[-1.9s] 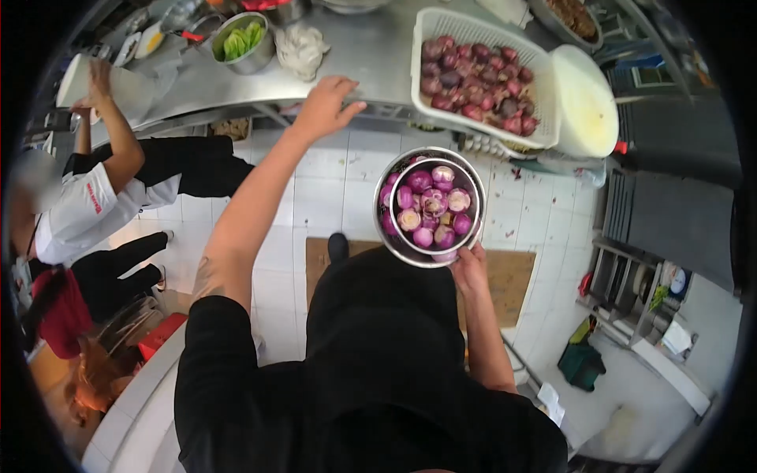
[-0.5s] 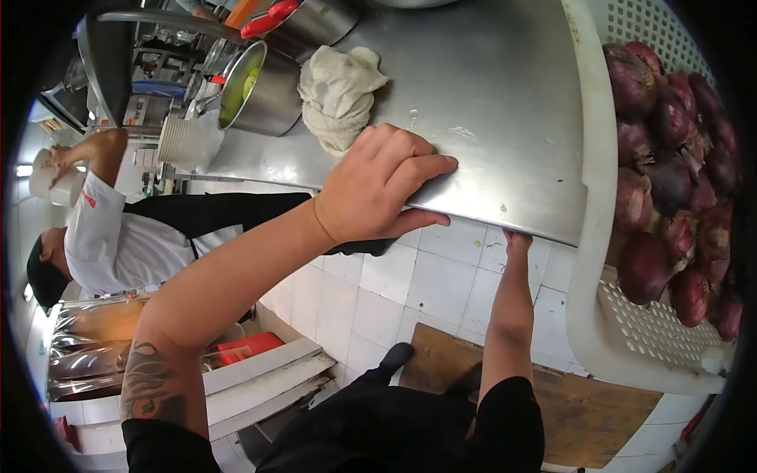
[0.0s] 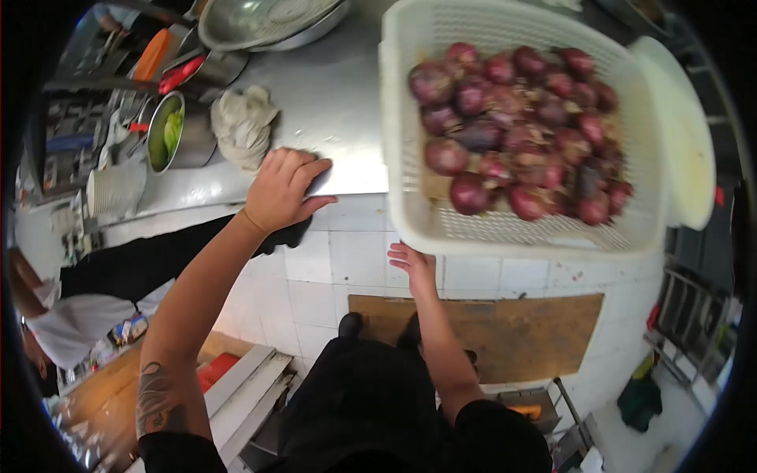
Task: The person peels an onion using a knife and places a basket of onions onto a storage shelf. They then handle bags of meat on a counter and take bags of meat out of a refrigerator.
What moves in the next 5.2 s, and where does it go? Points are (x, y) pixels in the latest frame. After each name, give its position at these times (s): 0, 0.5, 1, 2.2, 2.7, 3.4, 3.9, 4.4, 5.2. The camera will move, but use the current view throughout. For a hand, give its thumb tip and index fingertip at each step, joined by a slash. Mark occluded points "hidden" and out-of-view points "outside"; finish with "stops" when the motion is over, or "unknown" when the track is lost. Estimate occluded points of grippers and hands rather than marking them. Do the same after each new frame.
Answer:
white plastic basket of red onions: (520, 132) (517, 129) (508, 138) (730, 293) hidden hidden hidden hidden hidden
left hand: (331, 200)/(327, 160) (326, 216)/(322, 168) (409, 152)/(407, 114) unknown
right hand: (409, 244)/(404, 240) (653, 212)/(650, 201) (605, 246)/(595, 241) unknown

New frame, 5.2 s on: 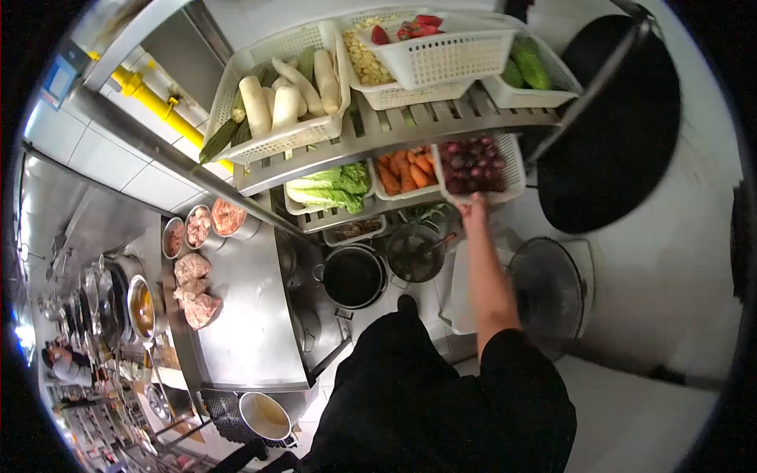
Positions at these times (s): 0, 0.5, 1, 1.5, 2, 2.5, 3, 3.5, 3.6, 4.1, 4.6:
white plastic basket of red onions: (477, 166) (493, 156) (472, 143) (472, 143) (472, 143) (472, 143) (472, 143) (472, 143) (472, 143) hidden hidden
pair of plastic bags of pink meat: (198, 304) (198, 304) (198, 304) (196, 305) (211, 315) (222, 346) (225, 329) (238, 321) (238, 322) (260, 371) outside
plastic bag of pale meat: (192, 268) (192, 268) (192, 268) (192, 268) (182, 276) (210, 276) (222, 352) (228, 347) (228, 346) (240, 368) outside
left hand: (294, 422)/(300, 428) (303, 404)/(307, 407) (328, 406)/(329, 406) (199, 317)/(175, 301) (205, 320)/(203, 316) (207, 346)/(210, 348) (214, 346)/(213, 345) (249, 395)/(231, 390) (274, 427)/(255, 420) outside outside
right hand: (473, 194)/(471, 194) (495, 170)/(492, 169) (488, 171)/(489, 172) (353, 312)/(355, 306) (182, 287)/(180, 280) (190, 278)/(188, 270) (205, 346)/(216, 341) (221, 340)/(223, 331) (222, 339)/(223, 331) (225, 380)/(224, 369) outside

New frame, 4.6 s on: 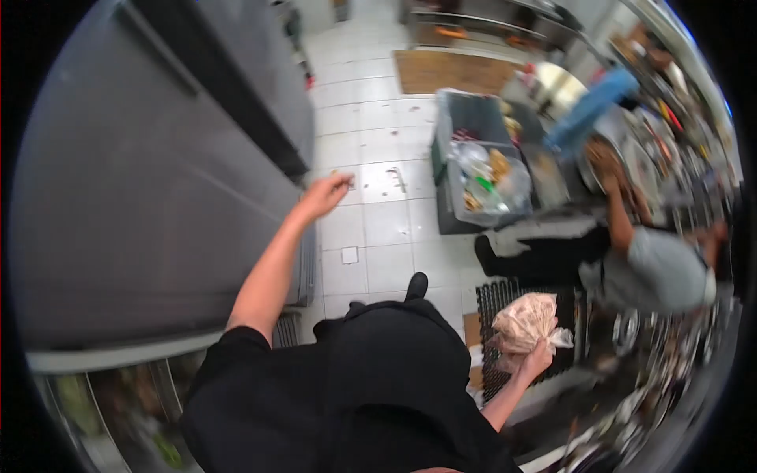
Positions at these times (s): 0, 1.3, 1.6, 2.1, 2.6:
pair of plastic bags of pink meat: (511, 352) (360, 81) (343, 103) (354, 149) (347, 166)
plastic bag of pale meat: (526, 319) (336, 96) (315, 127) (323, 174) (325, 197)
gray refrigerator door: (142, 201) (220, 385) (261, 470) (269, 457) (269, 457)
left hand: (344, 190)/(348, 179) (385, 208)/(366, 224) (486, 423)/(447, 438) (408, 316)/(401, 312) (310, 187)/(310, 194)
right hand: (539, 340)/(542, 334) (341, 71)/(340, 75) (314, 96)/(309, 101) (320, 140)/(314, 147) (326, 158)/(320, 162)

